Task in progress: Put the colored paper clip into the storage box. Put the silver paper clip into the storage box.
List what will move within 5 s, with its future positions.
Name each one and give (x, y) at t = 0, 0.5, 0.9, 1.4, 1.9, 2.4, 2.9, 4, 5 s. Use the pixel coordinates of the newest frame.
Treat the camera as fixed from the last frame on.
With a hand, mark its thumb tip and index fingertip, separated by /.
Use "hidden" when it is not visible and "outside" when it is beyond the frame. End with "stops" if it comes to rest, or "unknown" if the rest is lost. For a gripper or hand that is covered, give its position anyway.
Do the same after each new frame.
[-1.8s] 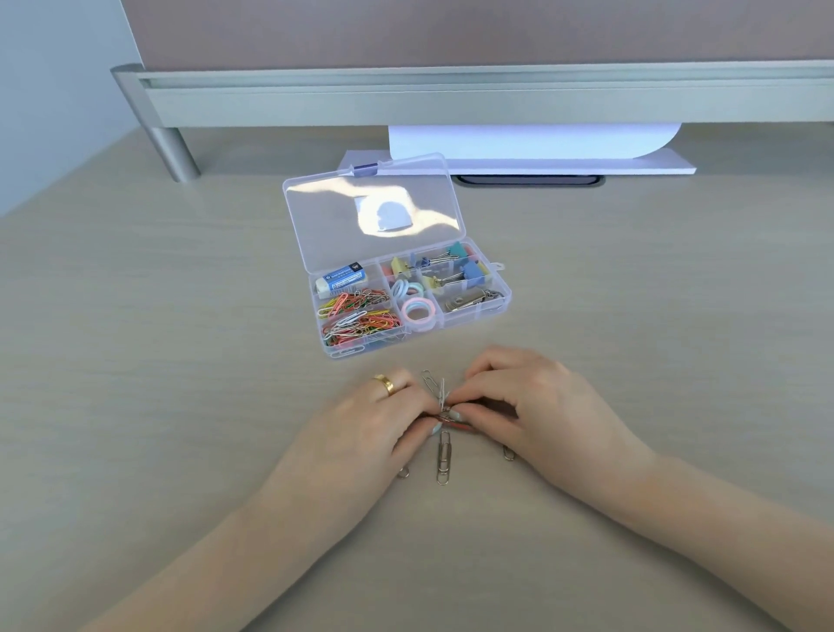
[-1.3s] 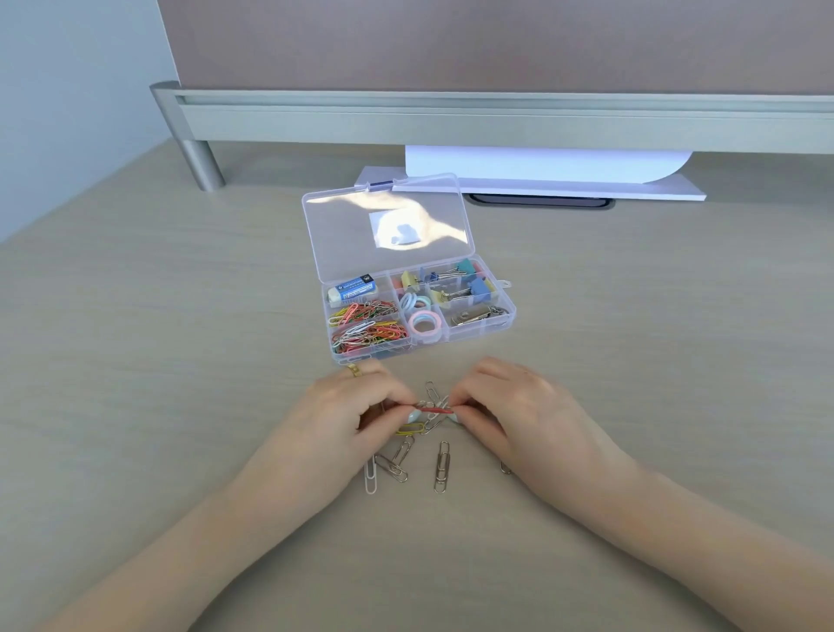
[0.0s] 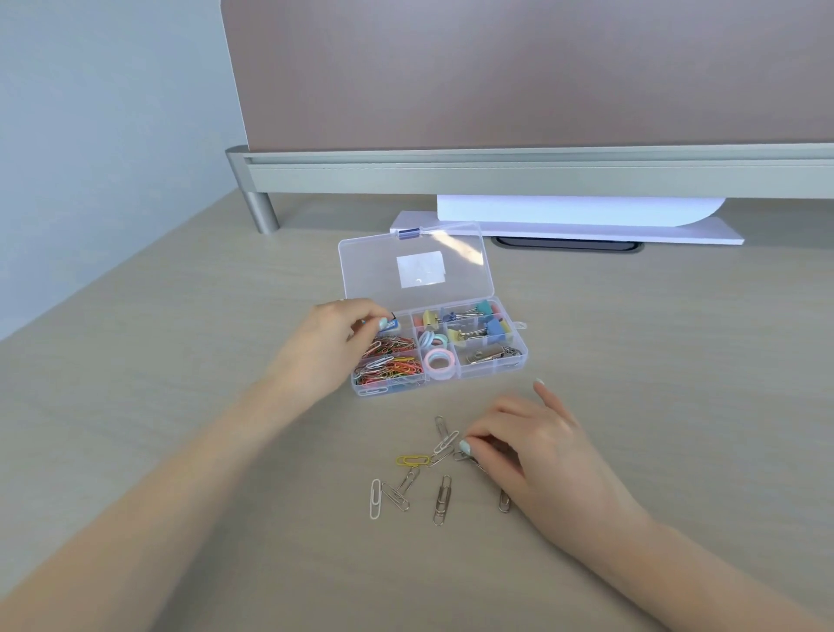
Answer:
white paper clip: (375, 499) (378, 503) (447, 484) (440, 466) (417, 464) (395, 462) stops
silver paper clip: (442, 503) (442, 503) (442, 503) (442, 503) (442, 503) (442, 503) (442, 503) (442, 503) (454, 473)
silver paper clip: (444, 493) (444, 493) (462, 492) (466, 482) (459, 480) stops
silver paper clip: hidden (533, 442) (500, 447) (480, 457) hidden hidden hidden hidden hidden
silver paper clip: (442, 427) (442, 427) (455, 428) (450, 435) (445, 442) (440, 450) stops
left hand: (379, 317)/(393, 318) (386, 494)/(405, 423) (451, 485)/(459, 393) (457, 482)/(465, 444) (442, 442)/(444, 450) (408, 388)/(412, 397) (373, 355)/(387, 356) (367, 365)/(364, 330) (409, 461)/(407, 423)
right hand: (470, 434)/(467, 450) (533, 476)/(531, 419) (511, 502)/(506, 423) (472, 468)/(461, 448) (471, 436)/(478, 453) (467, 419)/(470, 431) (387, 323)/(391, 339) (424, 393)/(413, 395) (461, 483)/(465, 453)

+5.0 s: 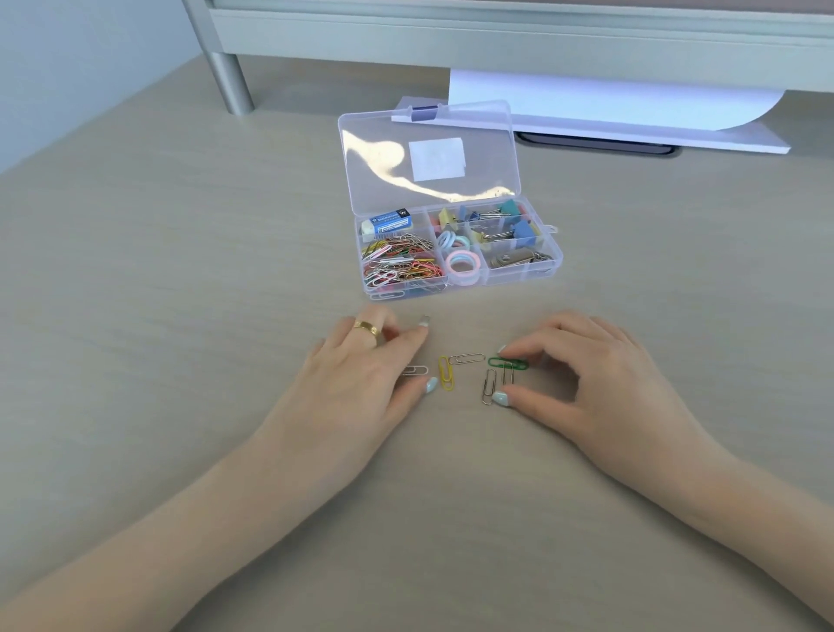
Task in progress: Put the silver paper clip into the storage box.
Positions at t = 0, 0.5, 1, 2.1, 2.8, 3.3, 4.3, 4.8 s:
white paper clip: (412, 371) (412, 371) (447, 341) hidden (415, 367) (443, 367) (422, 323) (395, 237)
green paper clip: (508, 364) (501, 367) (489, 372) (464, 356) (467, 356) (468, 355) (475, 358) (444, 297)
silver paper clip: (507, 378) (496, 377) (483, 377) hidden hidden hidden hidden hidden
silver paper clip: (469, 358) (469, 358) (469, 358) (451, 360) (451, 360) (455, 360) (464, 360) (474, 359)
silver paper clip: (387, 327) (387, 327) (447, 329) hidden hidden hidden hidden hidden
silver paper clip: (407, 377) (407, 377) (442, 334) hidden (433, 360) stops
left hand: (437, 368)/(429, 331) (424, 377)/(428, 340) (432, 336)/(435, 331) (442, 355)/(433, 362) (420, 373)/(412, 362) (436, 361)/(429, 363) (410, 321)/(414, 323) (378, 234)/(388, 232)
right hand: (499, 391)/(496, 362) (488, 400)/(497, 358) (486, 378)/(482, 377) (461, 354)/(465, 354) (473, 359)/(494, 367) (463, 345)/(468, 344) (474, 350)/(479, 355) (426, 250)/(423, 260)

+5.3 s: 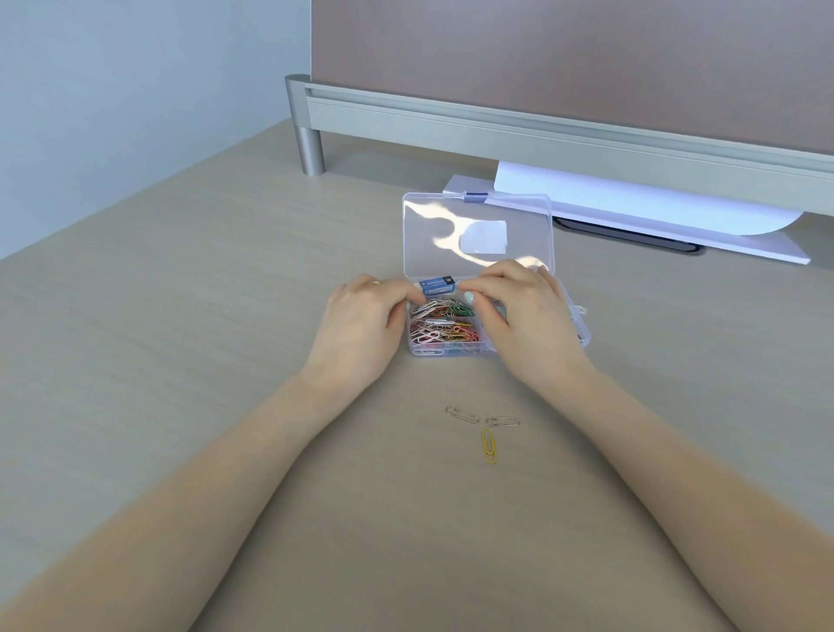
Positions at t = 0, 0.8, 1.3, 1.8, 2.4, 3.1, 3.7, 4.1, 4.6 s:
yellow paper clip: (489, 446) (490, 427) (489, 420) (490, 412) (458, 304) (462, 317) stops
silver paper clip: (461, 414) (467, 419) (469, 414) (465, 412) (464, 410) (459, 405) (458, 404) (480, 349) hidden
left hand: (393, 305)/(418, 301) (461, 411)/(469, 416) (463, 407)/(471, 411) (452, 404)/(457, 410) (452, 400)/(457, 406) (443, 399)/(456, 397) (458, 402)/(467, 391) (468, 344)/(472, 350) (422, 337)/(425, 320)
right hand: (470, 287)/(454, 291) (491, 436)/(497, 422) (496, 414)/(503, 422) (507, 405)/(509, 423) (479, 302)/(470, 310) (475, 410)/(471, 413) (470, 399)/(470, 406) (498, 351)/(495, 363) (515, 301)/(490, 297)

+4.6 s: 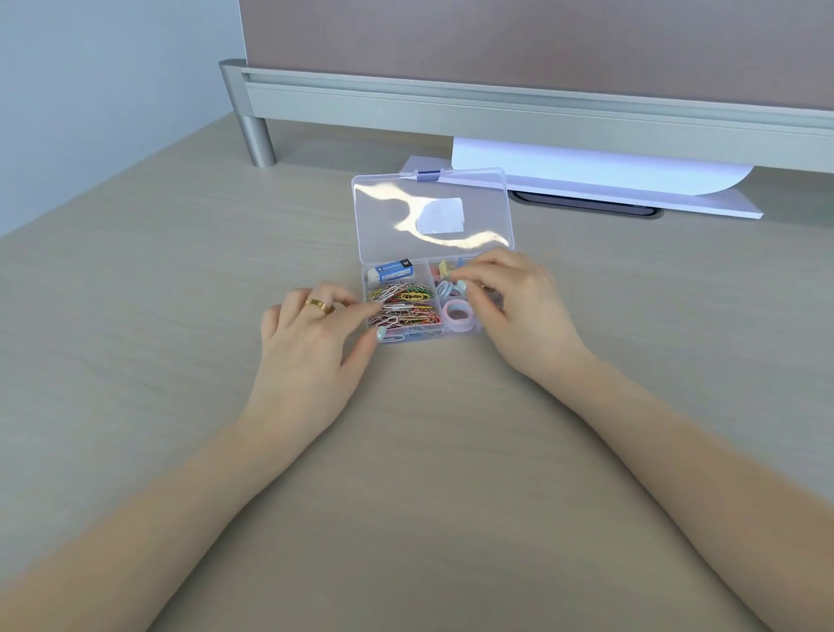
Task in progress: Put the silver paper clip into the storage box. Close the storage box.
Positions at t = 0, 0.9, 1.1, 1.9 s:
left hand: (376, 323)/(382, 306) (395, 343)/(330, 233) (397, 345)/(329, 230) (405, 349)/(401, 315)
right hand: (470, 278)/(447, 276) (509, 223)/(511, 205) (483, 263)/(480, 213) (459, 352)/(461, 351)

